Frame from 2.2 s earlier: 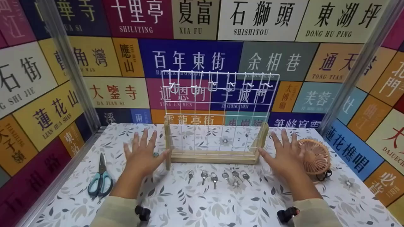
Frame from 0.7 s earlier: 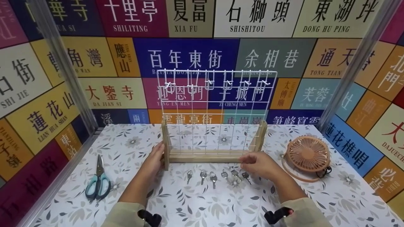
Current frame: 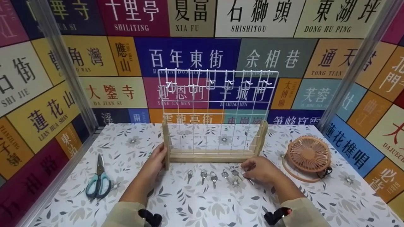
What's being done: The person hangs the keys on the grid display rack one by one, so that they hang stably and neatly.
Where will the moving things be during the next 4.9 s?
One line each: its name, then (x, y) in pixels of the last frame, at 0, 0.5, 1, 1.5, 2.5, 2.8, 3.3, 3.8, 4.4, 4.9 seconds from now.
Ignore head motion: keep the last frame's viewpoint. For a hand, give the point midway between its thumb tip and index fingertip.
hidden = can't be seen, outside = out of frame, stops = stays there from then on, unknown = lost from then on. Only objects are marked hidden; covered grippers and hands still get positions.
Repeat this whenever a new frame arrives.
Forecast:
metal key on ring: (247, 178) (235, 167) (212, 154) (178, 114) (174, 98) (171, 94) stops
right hand: (247, 169) (242, 157) (215, 140) (184, 103) (181, 94) (197, 117) (224, 145) (232, 157) (235, 166) (234, 168)

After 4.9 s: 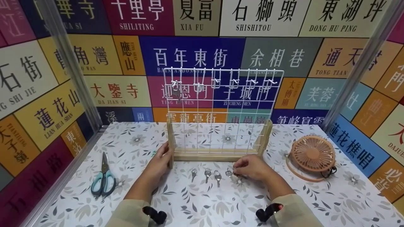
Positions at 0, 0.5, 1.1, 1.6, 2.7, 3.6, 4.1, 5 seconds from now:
metal key on ring: (239, 175) (238, 173) (228, 157) (218, 135) (198, 96) stops
right hand: (238, 167) (239, 160) (231, 145) (220, 122) (203, 83) (223, 115) (232, 139) (231, 165)

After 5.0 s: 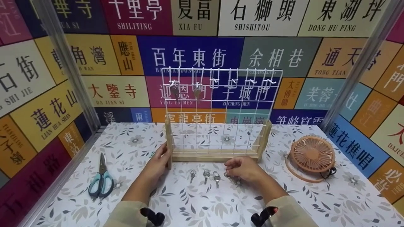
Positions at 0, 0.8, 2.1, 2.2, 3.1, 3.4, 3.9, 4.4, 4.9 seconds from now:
metal key on ring: (227, 175) (224, 164) (220, 107) (219, 101) (217, 94) (213, 90) stops
right hand: (230, 166) (229, 155) (227, 95) (226, 92) (224, 84) (228, 104) (227, 131) (221, 149) (219, 163)

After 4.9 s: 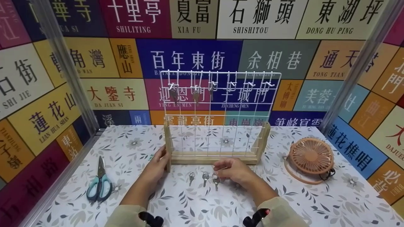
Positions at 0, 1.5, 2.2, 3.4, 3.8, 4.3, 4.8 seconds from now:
metal key on ring: (216, 181) (215, 180) (228, 147) (234, 94) stops
right hand: (218, 166) (219, 169) (233, 138) (241, 82) (242, 88) (230, 119) (213, 142)

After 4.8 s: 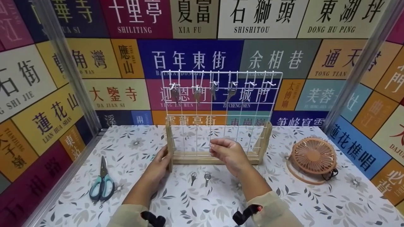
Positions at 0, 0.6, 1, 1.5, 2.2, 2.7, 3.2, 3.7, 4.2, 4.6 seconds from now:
metal key on ring: (207, 178) (207, 178) (207, 178) (206, 178) (207, 179) (207, 168) (223, 138) (249, 104) (252, 94) (251, 94)
right hand: (214, 142) (210, 160) (210, 168) (208, 171) (209, 172) (211, 159) (231, 126) (258, 91) (262, 81) (261, 86)

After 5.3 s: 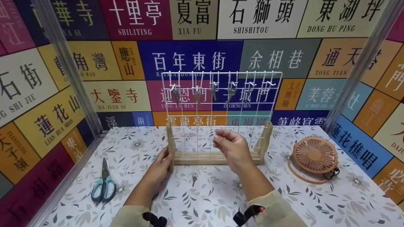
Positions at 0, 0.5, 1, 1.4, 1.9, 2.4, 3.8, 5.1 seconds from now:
metal key on ring: (194, 179) (194, 179) (194, 179) (194, 178) (196, 177) (200, 155) (278, 93) (269, 92)
right hand: (219, 132) (200, 147) (198, 167) (198, 171) (198, 168) (204, 147) (283, 83) (269, 104)

